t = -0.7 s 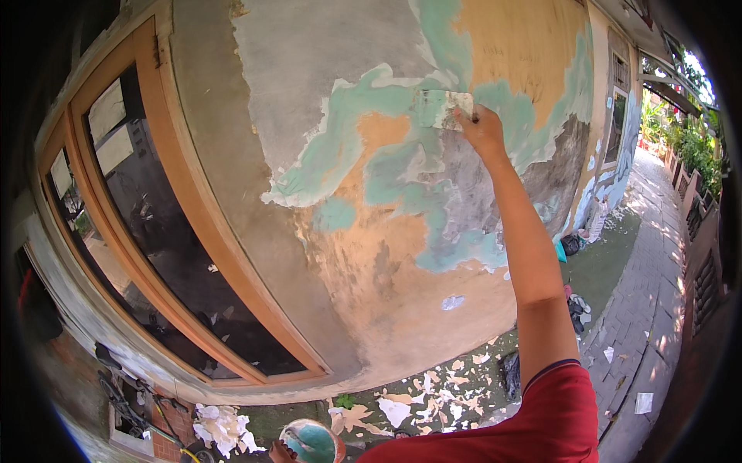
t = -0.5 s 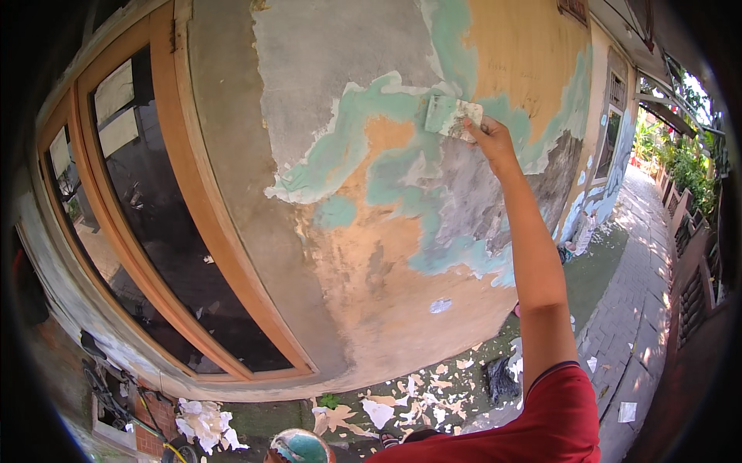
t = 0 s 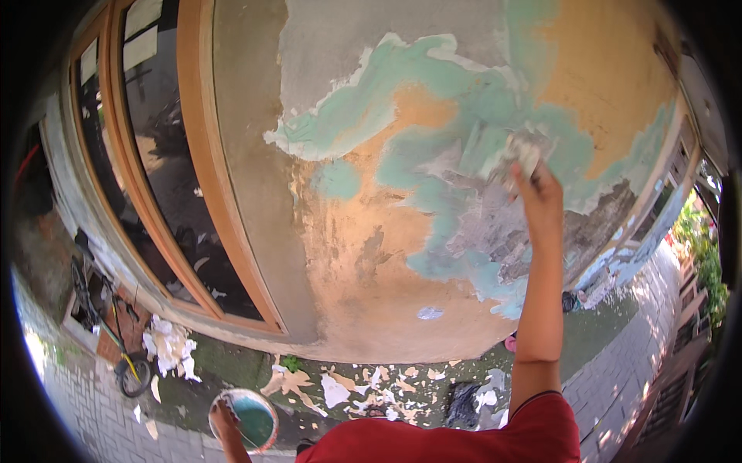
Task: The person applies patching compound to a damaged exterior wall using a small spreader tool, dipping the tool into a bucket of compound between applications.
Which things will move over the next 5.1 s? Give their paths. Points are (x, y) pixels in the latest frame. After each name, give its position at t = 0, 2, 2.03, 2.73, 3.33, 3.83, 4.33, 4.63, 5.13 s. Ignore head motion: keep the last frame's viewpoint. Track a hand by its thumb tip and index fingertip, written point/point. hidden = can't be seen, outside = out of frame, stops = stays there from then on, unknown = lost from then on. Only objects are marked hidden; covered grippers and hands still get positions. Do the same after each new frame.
small flat putty spreader: (522, 156) (307, 350) (307, 349) (426, 199) outside outside outside outside outside
orange bucket of green compound: (245, 421) (311, 355) (311, 356) (283, 366) (258, 357) (261, 349) (265, 348) stops
left hand: (221, 398)/(225, 403) (288, 320)/(296, 328) (288, 320)/(296, 328) (250, 335)/(259, 341) (230, 349)/(237, 356) (231, 348)/(239, 356) (237, 348)/(249, 356) stops
right hand: (507, 169)/(505, 163) (316, 359)/(315, 353) (316, 357)/(315, 351) (428, 201)/(422, 193) outside outside outside outside outside

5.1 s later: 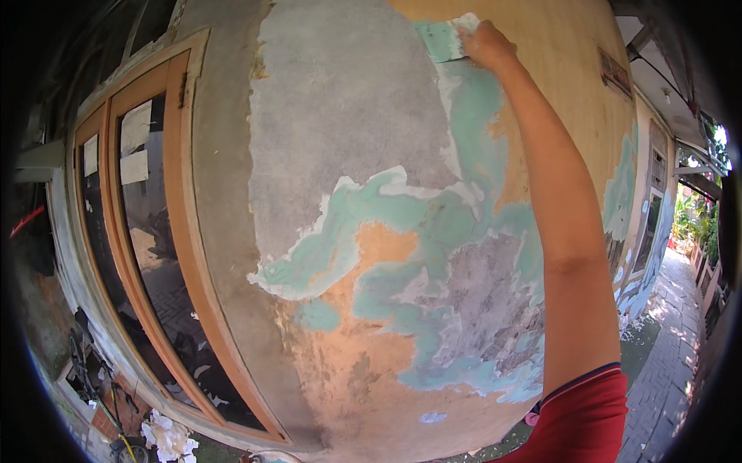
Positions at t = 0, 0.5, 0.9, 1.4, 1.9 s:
small flat putty spreader: (449, 38) (401, 252) (284, 457) stops
left hand: (243, 455)/(251, 462) (241, 438)/(250, 450) (245, 436)/(253, 440) (264, 431)/(271, 436) (250, 429)/(258, 430)
right hand: (457, 27)/(478, 32) (405, 248)/(405, 220) (293, 454)/(291, 450) (274, 460)/(263, 450) (284, 449)/(285, 448)

